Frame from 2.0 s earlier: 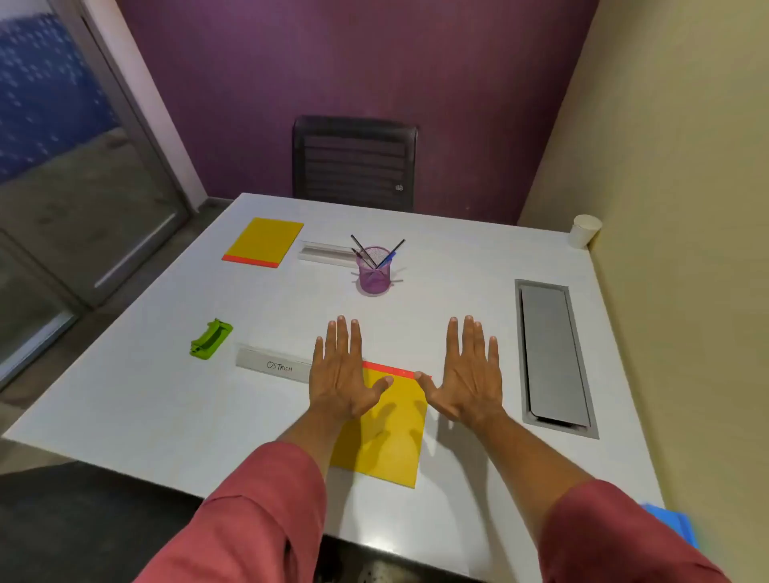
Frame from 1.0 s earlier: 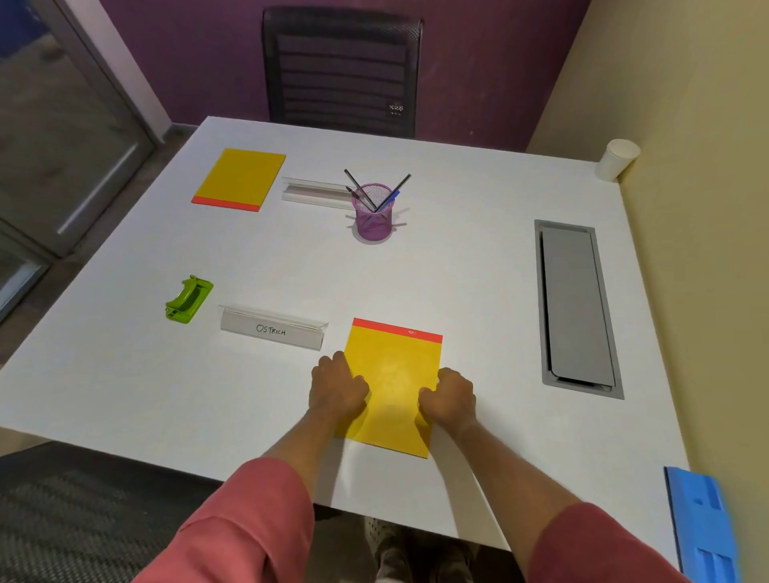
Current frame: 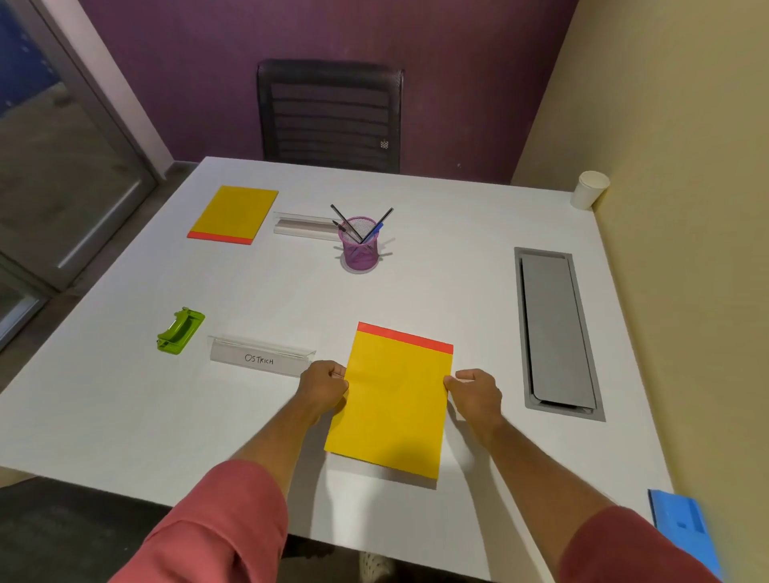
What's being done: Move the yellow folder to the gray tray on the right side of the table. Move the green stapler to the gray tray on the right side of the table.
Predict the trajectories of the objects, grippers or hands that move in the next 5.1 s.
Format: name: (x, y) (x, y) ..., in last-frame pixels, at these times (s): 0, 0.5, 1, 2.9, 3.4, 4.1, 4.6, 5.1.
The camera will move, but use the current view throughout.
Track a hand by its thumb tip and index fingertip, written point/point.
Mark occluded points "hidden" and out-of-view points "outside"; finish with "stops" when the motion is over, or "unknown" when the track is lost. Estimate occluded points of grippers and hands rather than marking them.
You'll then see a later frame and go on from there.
yellow folder with red strip: (393, 398) (427, 396) (454, 388) hidden (579, 327) stops
left hand: (338, 387)/(345, 384) (394, 347)/(403, 344) (447, 331)/(456, 327) (515, 361)/(498, 318) (512, 357)/(492, 311) (411, 351)/(371, 307) (293, 341)/(241, 312) (206, 342)/(165, 341)
right hand: (446, 379)/(449, 382) (484, 354)/(480, 354) (525, 377)/(520, 373) unknown

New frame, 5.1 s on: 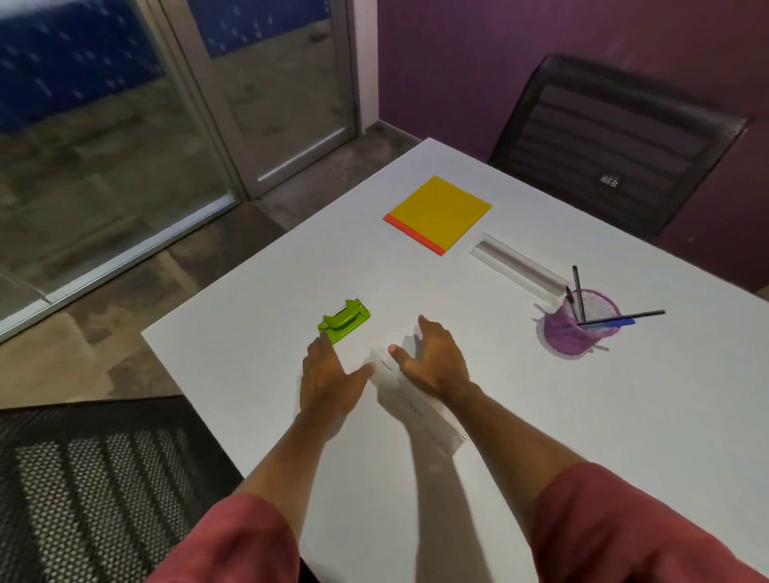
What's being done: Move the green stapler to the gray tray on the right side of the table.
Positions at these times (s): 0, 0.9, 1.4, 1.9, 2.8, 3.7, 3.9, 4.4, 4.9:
green stapler (hole punch): (344, 321) (343, 319) (356, 308) (447, 327) outside outside outside outside outside
left hand: (371, 361)/(332, 334) (344, 336)/(345, 323) (335, 319)/(337, 312) (416, 338)/(428, 323) outside outside outside outside outside
right hand: (388, 345)/(418, 317) (354, 322)/(353, 317) (383, 304)/(372, 292) (484, 335)/(477, 322) outside outside outside outside outside

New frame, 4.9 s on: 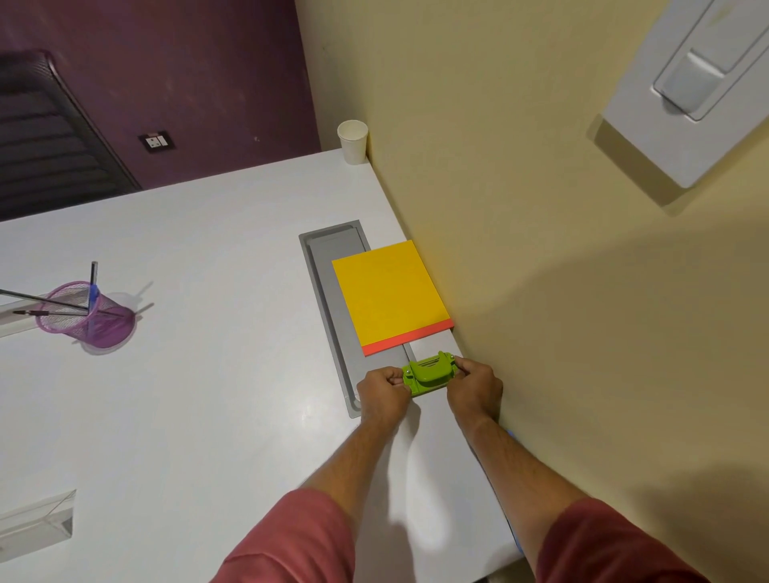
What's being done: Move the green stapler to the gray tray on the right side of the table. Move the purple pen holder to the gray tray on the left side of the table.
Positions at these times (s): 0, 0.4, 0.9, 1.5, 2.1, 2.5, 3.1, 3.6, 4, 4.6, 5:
left hand: (400, 386)/(410, 378) (405, 387)/(414, 375) (402, 401)/(376, 358) (329, 440)/(268, 389) (211, 553)/(98, 519) outside unknown
right hand: (464, 373)/(455, 361) (455, 383)/(444, 369) (428, 389)/(450, 351) (341, 423)/(365, 354) (221, 531)/(240, 429) outside/(115, 566) outside unknown

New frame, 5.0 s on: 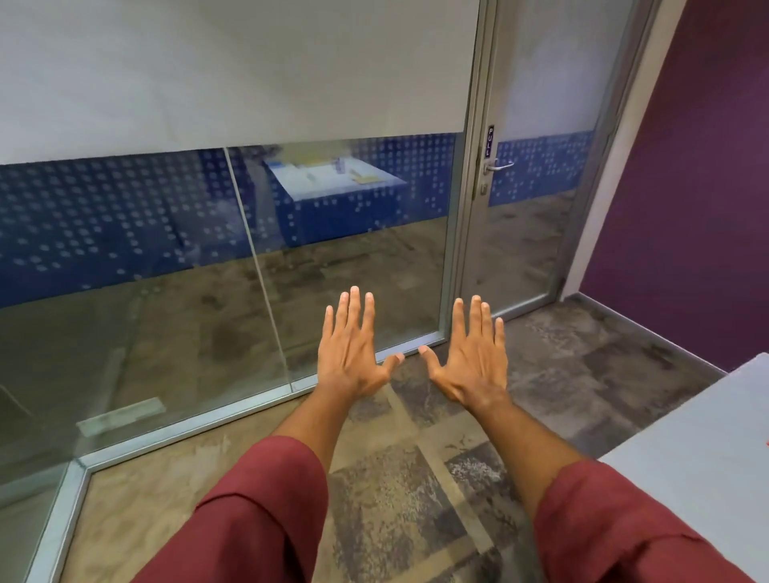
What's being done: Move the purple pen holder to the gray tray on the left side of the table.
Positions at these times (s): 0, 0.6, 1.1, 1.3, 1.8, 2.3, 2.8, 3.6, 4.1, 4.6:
left hand: (404, 347)/(366, 290) (436, 242)/(423, 206) (517, 228)/(512, 197) (556, 218)/(551, 189) (646, 205)/(648, 178) (754, 210)/(768, 185) outside outside outside unknown
right hand: (425, 342)/(464, 298) (449, 246)/(484, 223) (533, 225)/(567, 210) (570, 215)/(605, 202) (657, 206)/(699, 196) (768, 212)/outside outside outside outside outside

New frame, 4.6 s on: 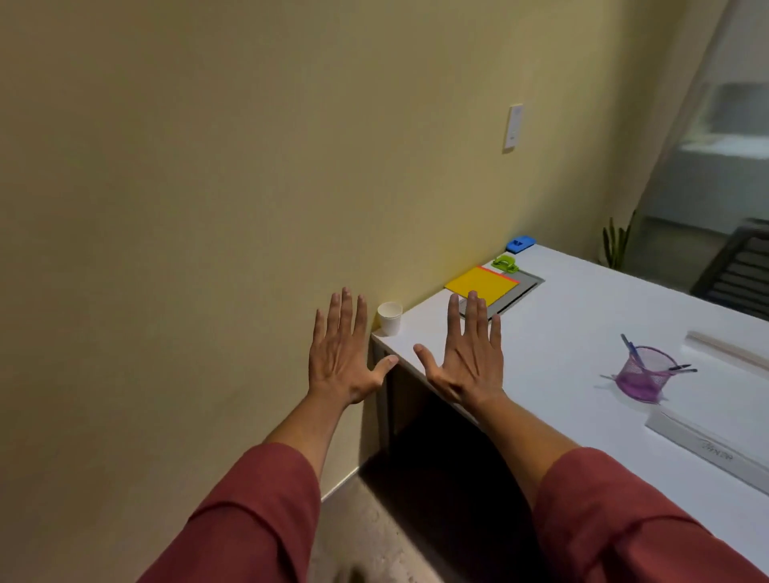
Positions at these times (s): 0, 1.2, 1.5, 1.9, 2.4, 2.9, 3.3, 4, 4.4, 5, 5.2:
purple mesh pen holder: (645, 374) (645, 374) (645, 374) (645, 374) (648, 372) (646, 363) (618, 337) (537, 305) (498, 292) (452, 280) (445, 282)
left hand: (395, 353)/(358, 292) (557, 327)/(561, 285) (588, 334)/(597, 306) (598, 331)/(619, 326) (631, 343)/(636, 348) (624, 338)/(632, 344) (594, 317)/(599, 321) (511, 312)/(498, 284) (476, 307)/(459, 276) (455, 301)/(434, 274) (455, 303)/(432, 275)
right hand: (419, 342)/(459, 294) (584, 335)/(636, 331) (614, 353)/(659, 355) (646, 366)/(670, 378) (665, 374)/(674, 386) (660, 368)/(663, 370) (633, 343)/(634, 345) (555, 305)/(553, 306) (515, 293)/(513, 292) (466, 282)/(465, 280) (458, 284)/(458, 283)

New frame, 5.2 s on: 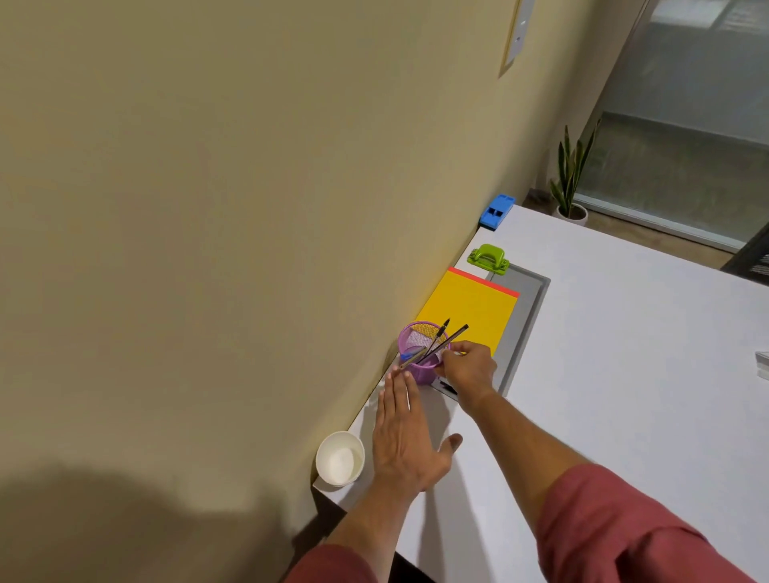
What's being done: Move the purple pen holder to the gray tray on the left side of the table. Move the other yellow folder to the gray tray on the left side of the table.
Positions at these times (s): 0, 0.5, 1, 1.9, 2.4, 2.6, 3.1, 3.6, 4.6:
left hand: (460, 428)/(403, 367) (455, 435)/(397, 374) (459, 436)/(407, 370) (614, 458)/(593, 369) outside outside outside outside outside
right hand: (447, 356)/(445, 352) (434, 356)/(438, 353) (451, 353)/(462, 349) (642, 439)/(710, 425) outside outside outside outside outside

